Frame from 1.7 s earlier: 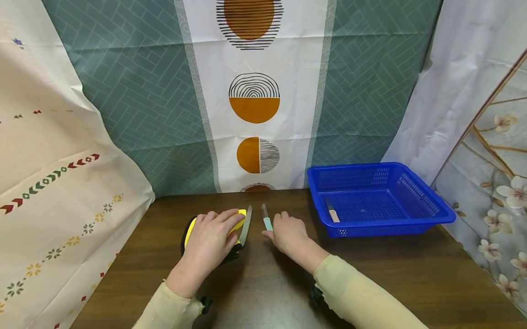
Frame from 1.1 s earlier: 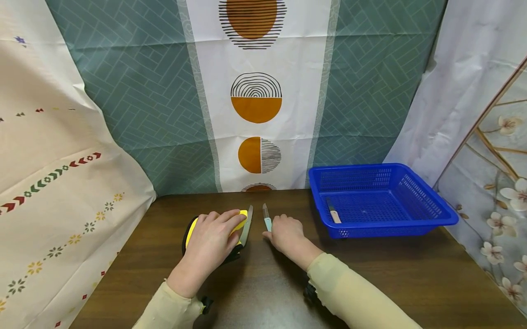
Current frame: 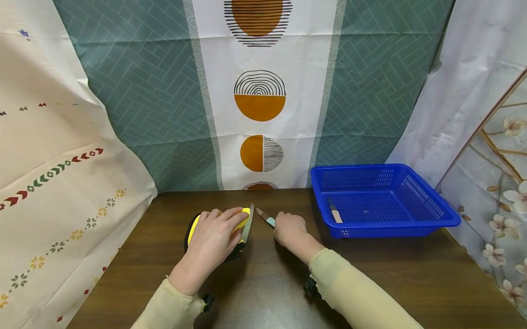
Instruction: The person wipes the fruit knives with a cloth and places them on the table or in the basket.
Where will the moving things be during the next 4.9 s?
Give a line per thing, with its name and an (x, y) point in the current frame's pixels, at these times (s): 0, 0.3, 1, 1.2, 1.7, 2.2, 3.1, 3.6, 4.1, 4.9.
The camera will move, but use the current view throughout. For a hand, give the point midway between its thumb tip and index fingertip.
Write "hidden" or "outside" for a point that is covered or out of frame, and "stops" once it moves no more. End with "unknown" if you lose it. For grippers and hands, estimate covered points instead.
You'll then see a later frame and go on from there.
fruit knife with light blue handle: (272, 222) (276, 222) (281, 220) stops
yellow and black cloth: (217, 234) (217, 234) (232, 234) (239, 236) (243, 236) (244, 238) (234, 232) (223, 227) (231, 230) (244, 238)
left hand: (242, 224) (242, 223) (257, 223) (263, 226) (267, 225) (268, 228) (257, 220) (246, 214) (254, 218) (270, 229)
right hand: (278, 229) (283, 228) (287, 228) stops

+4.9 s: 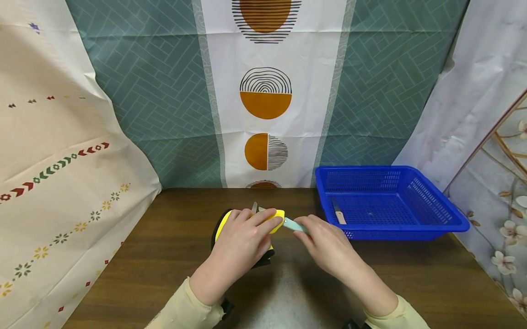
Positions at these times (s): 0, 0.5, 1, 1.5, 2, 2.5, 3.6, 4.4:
yellow and black cloth: (246, 237) (243, 236) (233, 229) (224, 225) (236, 230) (244, 235) (230, 228) (226, 224)
left hand: (273, 228) (269, 226) (257, 218) (248, 213) (260, 220) (268, 226) (253, 217) (251, 212)

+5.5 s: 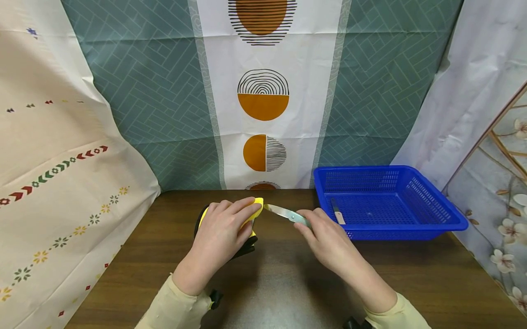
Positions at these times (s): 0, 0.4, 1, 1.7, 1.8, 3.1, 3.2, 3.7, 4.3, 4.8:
yellow and black cloth: (228, 227) (232, 228) (243, 237) (246, 239) (246, 239) (227, 228) (226, 227) (231, 229) (245, 238) (246, 240)
left hand: (254, 215) (256, 217) (268, 227) (272, 230) (270, 229) (251, 216) (249, 215) (255, 218) (270, 229) (271, 230)

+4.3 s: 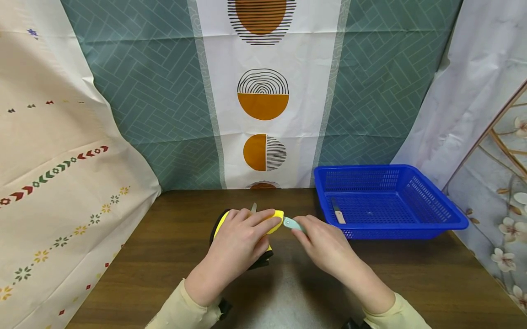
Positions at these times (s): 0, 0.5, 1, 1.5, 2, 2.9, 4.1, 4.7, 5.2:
yellow and black cloth: (245, 238) (246, 239) (240, 235) (234, 231) (225, 228) (242, 235) (243, 237) (234, 231) (226, 227)
left hand: (270, 229) (271, 229) (265, 226) (258, 220) (250, 215) (267, 225) (267, 226) (258, 220) (250, 216)

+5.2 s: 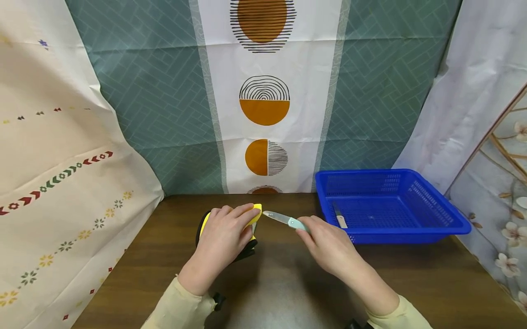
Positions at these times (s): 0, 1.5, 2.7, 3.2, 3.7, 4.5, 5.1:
fruit knife with light blue handle: (292, 222) (369, 195) (374, 212) hidden hidden hidden (372, 216)
yellow and black cloth: (228, 231) (222, 235) (219, 235) (218, 236) (215, 238) (204, 239) (198, 236)
left hand: (252, 219) (248, 224) (244, 226) (243, 226) (238, 226) (226, 226) (221, 224)
right hand: (294, 229) (374, 204) (376, 219) unknown

